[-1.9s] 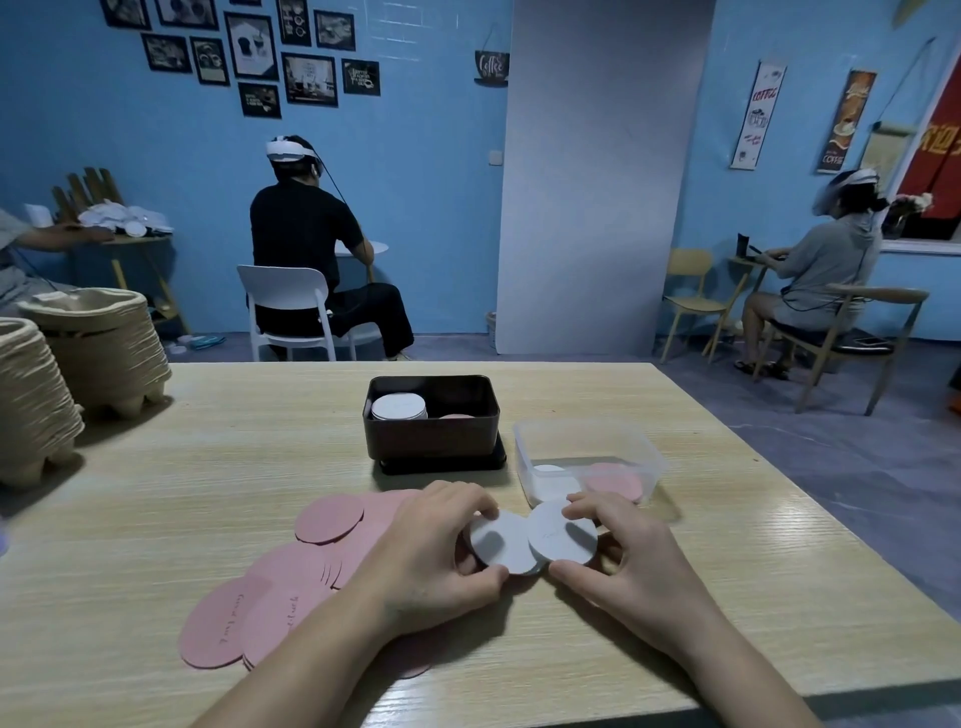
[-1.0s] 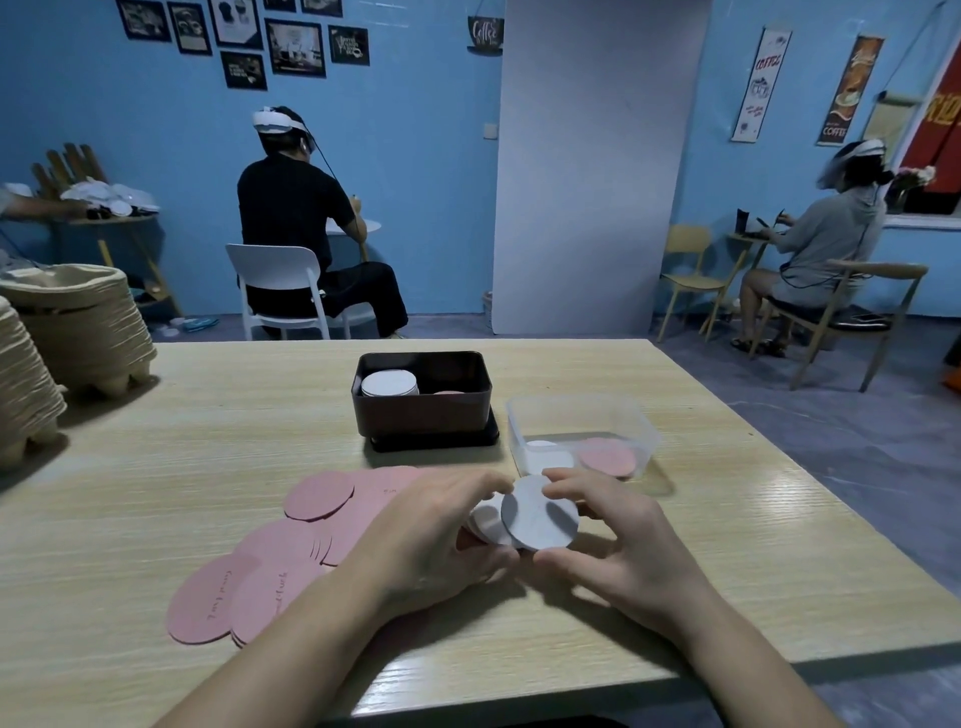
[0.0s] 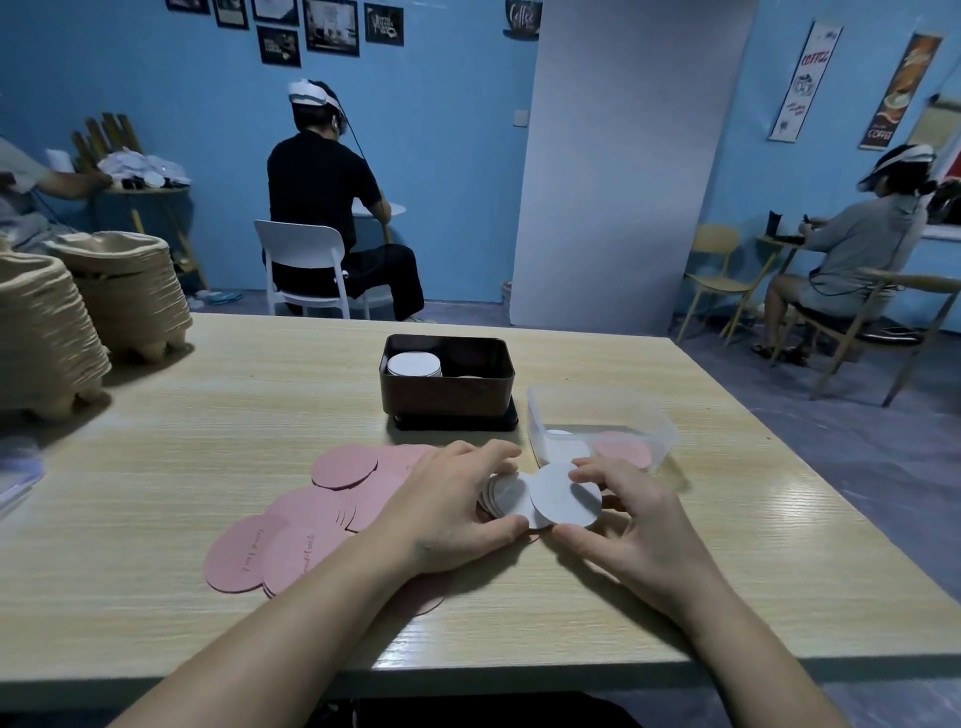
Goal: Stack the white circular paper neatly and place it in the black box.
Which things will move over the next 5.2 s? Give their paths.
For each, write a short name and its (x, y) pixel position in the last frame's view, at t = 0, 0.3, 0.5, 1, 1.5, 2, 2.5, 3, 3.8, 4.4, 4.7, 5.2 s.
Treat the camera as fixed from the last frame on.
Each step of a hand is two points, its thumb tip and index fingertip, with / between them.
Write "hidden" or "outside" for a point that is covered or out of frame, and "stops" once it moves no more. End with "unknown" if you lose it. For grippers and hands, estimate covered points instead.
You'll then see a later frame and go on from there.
left hand: (524, 519)/(521, 450) (531, 524)/(527, 443) (524, 524)/(529, 435) (510, 501)/(500, 431) (522, 503)/(516, 441) (538, 534)/(531, 489) (531, 519)/(524, 492) (530, 525)/(517, 475) (526, 519)/(506, 487) (529, 524)/(520, 490) (528, 531)/(524, 494) (529, 528)/(526, 483)
right hand: (561, 528)/(571, 477) (556, 532)/(570, 479) (557, 531)/(569, 477) (563, 526)/(578, 474) (558, 528)/(570, 478) (554, 533)/(564, 504) (552, 538)/(565, 503) (560, 526)/(583, 501) (556, 531)/(583, 504) (554, 535)/(576, 504) (551, 540)/(574, 507) (547, 539)/(566, 507)

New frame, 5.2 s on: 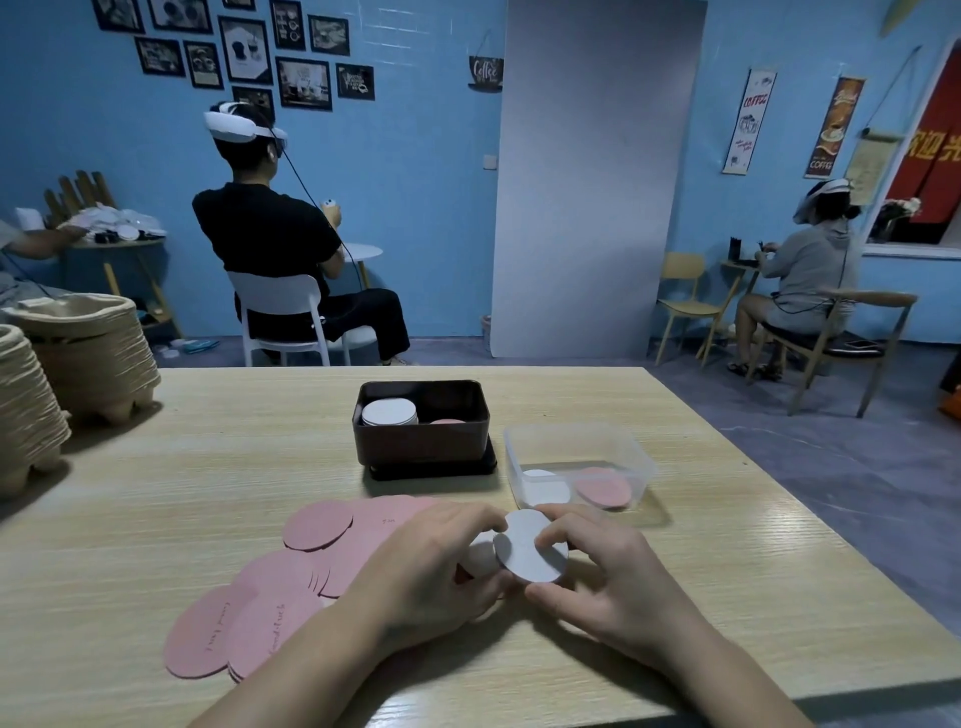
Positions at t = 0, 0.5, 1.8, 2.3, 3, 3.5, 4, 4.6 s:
stack of white paper circles: (532, 545) (469, 448) (388, 406) stops
stack of white paper circles: (480, 557) (480, 557) (480, 557) (480, 557) (484, 546) (500, 540) (497, 530) (479, 520)
left hand: (509, 580)/(504, 532) (405, 451)/(409, 434) (347, 440)/(363, 419) (401, 464)/(403, 455) (443, 521)/(439, 519) (475, 561)/(478, 505) (463, 548)/(457, 498) (464, 536)/(446, 511)
right hand: (528, 591)/(545, 555) (470, 477)/(485, 453) (386, 415)/(398, 398) (462, 452)/(466, 456) (478, 596)/(489, 539) (499, 573)/(512, 533) (498, 566)/(517, 530) (477, 560)/(504, 525)

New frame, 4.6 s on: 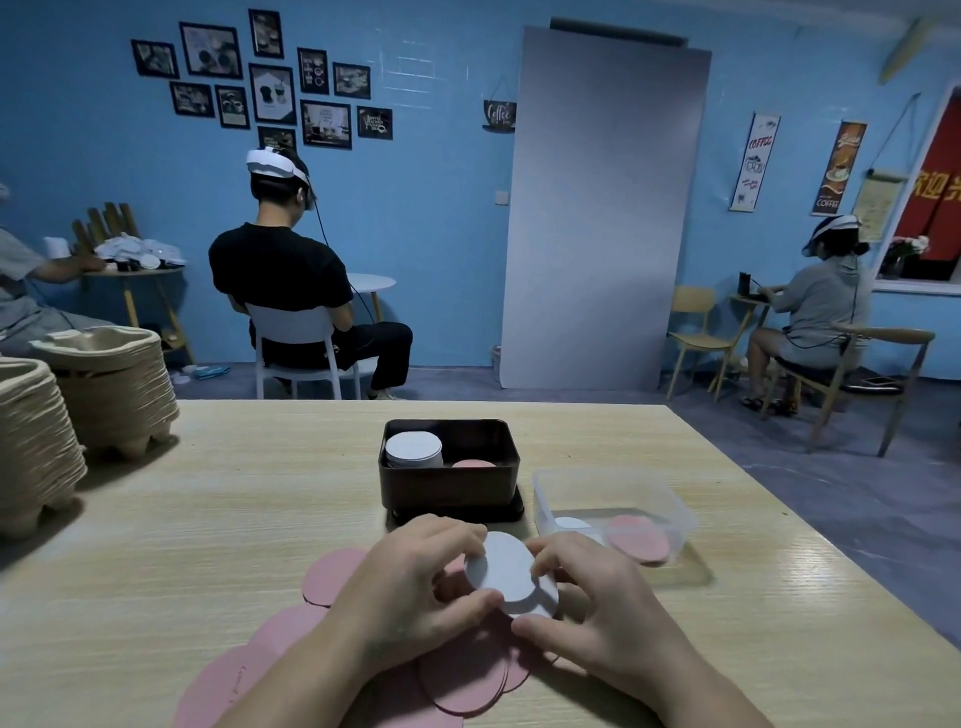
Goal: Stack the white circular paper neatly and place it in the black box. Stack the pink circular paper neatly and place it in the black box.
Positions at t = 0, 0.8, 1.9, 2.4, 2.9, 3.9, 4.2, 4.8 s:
stack of white paper circles: (515, 578) (521, 578) (480, 509) (423, 432) (407, 441) (411, 452) stops
stack of pink paper circles: hidden hidden hidden hidden hidden (456, 676) (466, 675) (477, 658)
left hand: (499, 596)/(478, 567) (494, 602)/(490, 580) (444, 531)/(450, 510) (383, 501)/(392, 457) (377, 513)/(390, 459) (404, 684)/(400, 666) outside/(425, 649) outside/(429, 648)
right hand: (513, 624)/(540, 583) (513, 626)/(538, 587) (480, 547)/(495, 522) (410, 450)/(437, 437) (392, 458)/(417, 447) (466, 670)/(469, 647) (487, 720)/(464, 635) (479, 693)/(467, 617)

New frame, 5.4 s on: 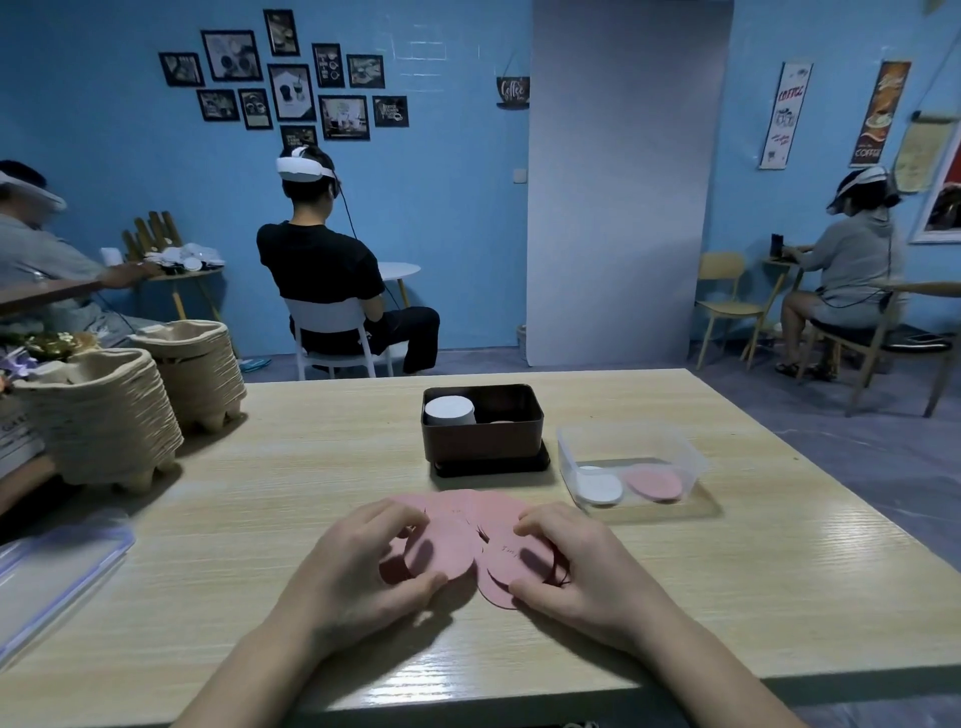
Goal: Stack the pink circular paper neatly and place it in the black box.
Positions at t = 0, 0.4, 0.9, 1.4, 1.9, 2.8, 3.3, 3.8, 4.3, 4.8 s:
stack of pink paper circles: (520, 558) (508, 557) (508, 546) (512, 547) (510, 548) (533, 535) (536, 538) (538, 534) (546, 522) (547, 528)
left hand: (444, 580)/(429, 544) (508, 590)/(492, 546) (505, 582)/(489, 545) (508, 587)/(492, 555) (502, 581)/(491, 551) (509, 594)/(504, 522) (508, 589)/(494, 525) (519, 608)/(497, 534) (497, 577)/(477, 528) (503, 574)/(482, 522)
right hand: (512, 582)/(516, 534) (510, 594)/(512, 540) (512, 577)/(530, 555) (511, 576)/(528, 554) (514, 579)/(527, 560) (531, 571)/(544, 543) (530, 574)/(549, 548) (532, 569)/(551, 546) (538, 552)/(557, 534) (539, 561)/(555, 542)

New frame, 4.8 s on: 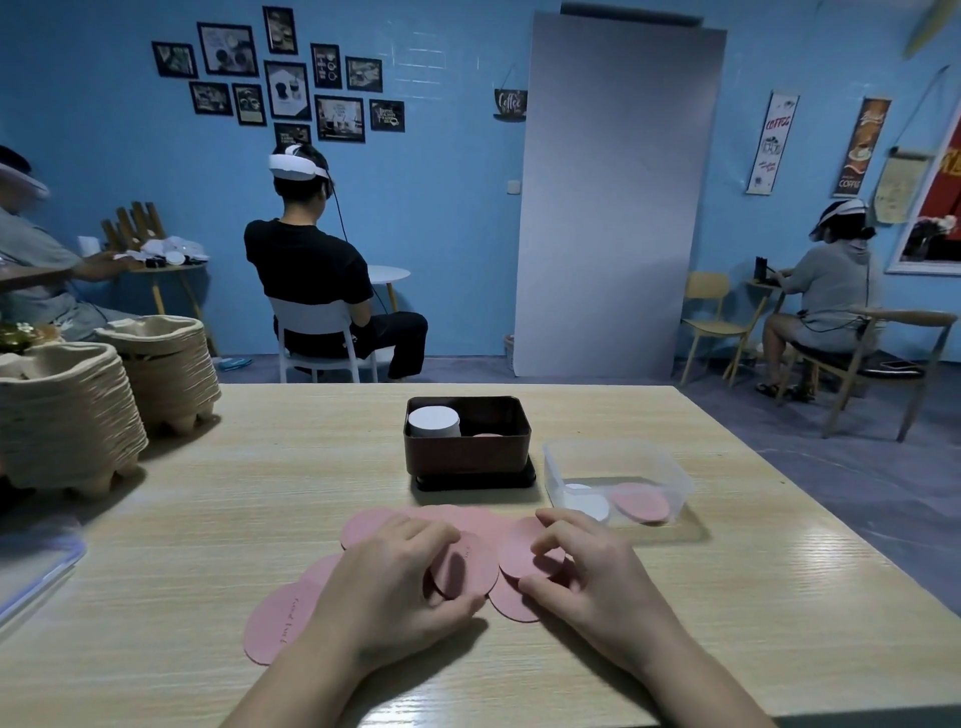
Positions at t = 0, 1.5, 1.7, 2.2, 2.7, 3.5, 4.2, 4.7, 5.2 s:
stack of pink paper circles: (532, 549) (516, 556) (517, 560) (562, 551) (569, 550) (547, 562) stops
left hand: (484, 599)/(464, 541) (488, 579)/(489, 569) (493, 583)/(491, 572) (503, 625)/(502, 577) (530, 618)/(524, 562) (526, 598)/(505, 569) (529, 584)/(515, 567) (524, 588)/(514, 572) (527, 587)/(531, 559)
right hand: (522, 585)/(539, 565) (515, 599)/(527, 574) (510, 601)/(518, 571) (553, 595)/(569, 567) (562, 588)/(575, 564) (549, 608)/(553, 560) (547, 605)/(568, 574) (547, 606)/(560, 569) (550, 606)/(557, 562)

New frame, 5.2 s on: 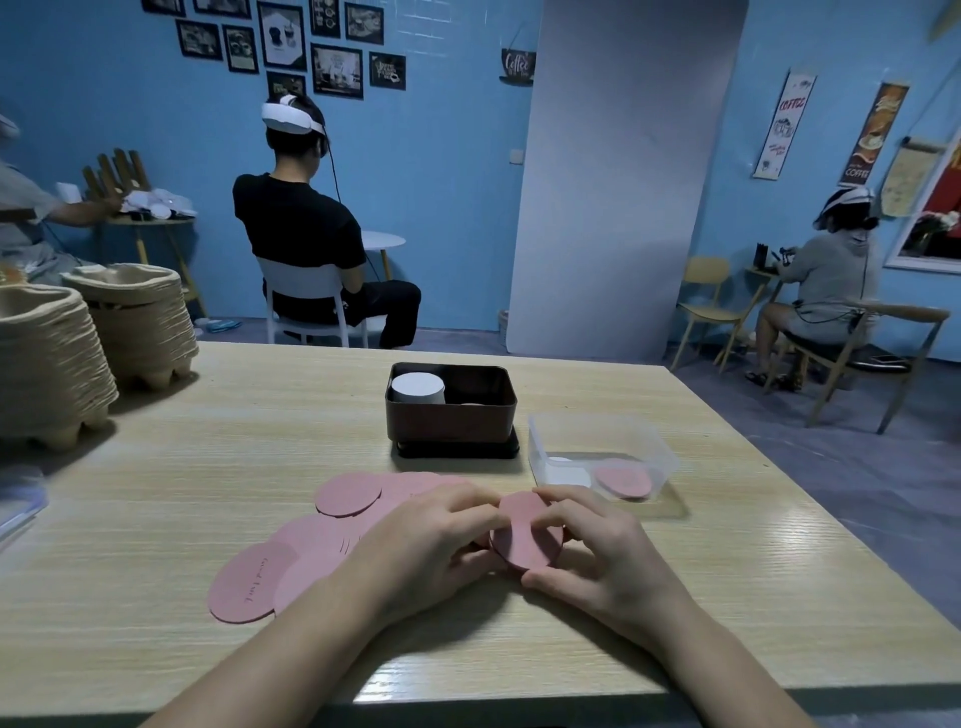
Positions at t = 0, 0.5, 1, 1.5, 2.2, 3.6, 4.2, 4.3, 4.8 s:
stack of pink paper circles: (526, 530) (524, 533) (528, 534) (548, 520) (561, 527) (516, 516) (521, 517) (519, 520) (515, 527)
left hand: (503, 555)/(509, 528) (502, 560)/(501, 532) (505, 563)/(500, 537) (508, 566)/(501, 530) (510, 576)/(475, 543) (484, 549)/(490, 499) (490, 552)/(494, 515) (490, 550)/(487, 517) (488, 554)/(485, 525)
right hand: (524, 575)/(535, 532) (522, 583)/(532, 541) (522, 577)/(542, 541) (540, 558)/(545, 520) (552, 566)/(564, 534) (518, 556)/(532, 527) (513, 561)/(527, 520) (512, 564)/(524, 525) (511, 570)/(519, 530)

